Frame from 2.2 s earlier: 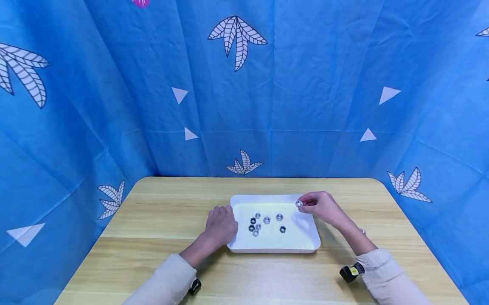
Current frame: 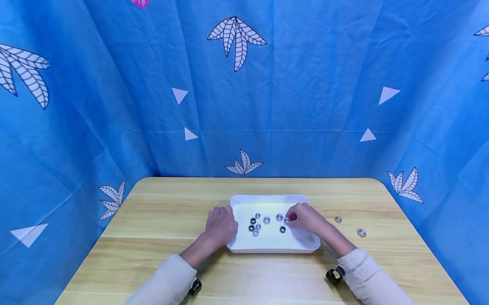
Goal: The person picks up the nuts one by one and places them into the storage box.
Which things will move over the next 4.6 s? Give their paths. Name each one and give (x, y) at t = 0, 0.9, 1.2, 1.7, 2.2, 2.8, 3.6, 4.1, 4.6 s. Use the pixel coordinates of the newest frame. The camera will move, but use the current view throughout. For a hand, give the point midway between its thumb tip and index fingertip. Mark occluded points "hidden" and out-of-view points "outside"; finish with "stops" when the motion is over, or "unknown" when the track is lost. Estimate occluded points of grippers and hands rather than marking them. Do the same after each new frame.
right hand: (285, 223) (285, 214) (288, 208) (295, 207) (303, 207) (318, 209) (335, 214) (343, 218) (351, 225)

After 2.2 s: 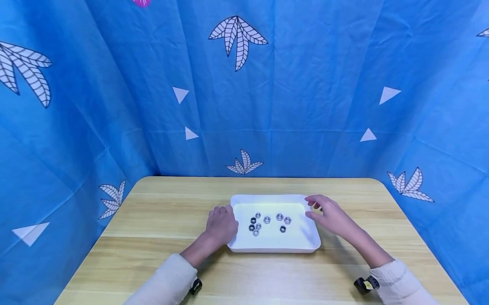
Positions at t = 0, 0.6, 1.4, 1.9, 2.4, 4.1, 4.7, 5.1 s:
right hand: (304, 207) (319, 208) (336, 213) (344, 218) (352, 224) (360, 235) (360, 233) (358, 228)

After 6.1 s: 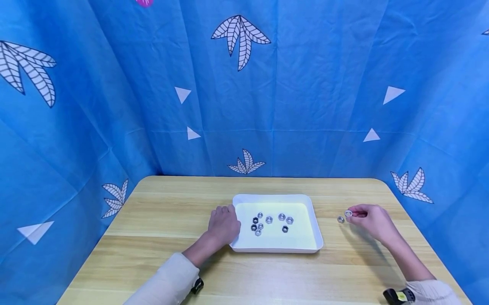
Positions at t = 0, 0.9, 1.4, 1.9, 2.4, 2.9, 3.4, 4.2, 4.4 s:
silver hex nut: (348, 213) (328, 207) (322, 209) (313, 210) (305, 214) (299, 218) (295, 223) (293, 229) (293, 229)
right hand: (346, 217) (325, 211) (318, 211) (310, 213) (303, 217) (297, 222) (292, 227) (291, 231) (291, 232)

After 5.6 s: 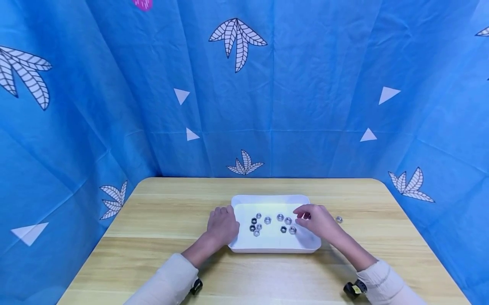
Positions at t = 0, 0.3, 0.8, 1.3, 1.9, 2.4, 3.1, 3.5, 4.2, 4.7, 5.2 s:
right hand: (293, 218) (297, 217) (309, 214) (315, 214) (324, 217) (331, 219) stops

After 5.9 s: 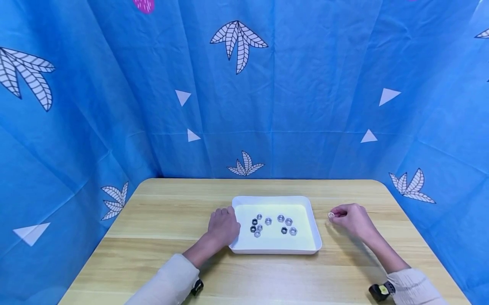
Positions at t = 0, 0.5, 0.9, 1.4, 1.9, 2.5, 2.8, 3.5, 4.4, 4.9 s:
silver hex nut: (331, 215) (326, 214) (319, 214) (309, 215) (301, 219) (296, 230) (293, 231) (289, 238) stops
right hand: (328, 218) (323, 217) (317, 217) (307, 218) (300, 223) (293, 234) (292, 236) (287, 241) stops

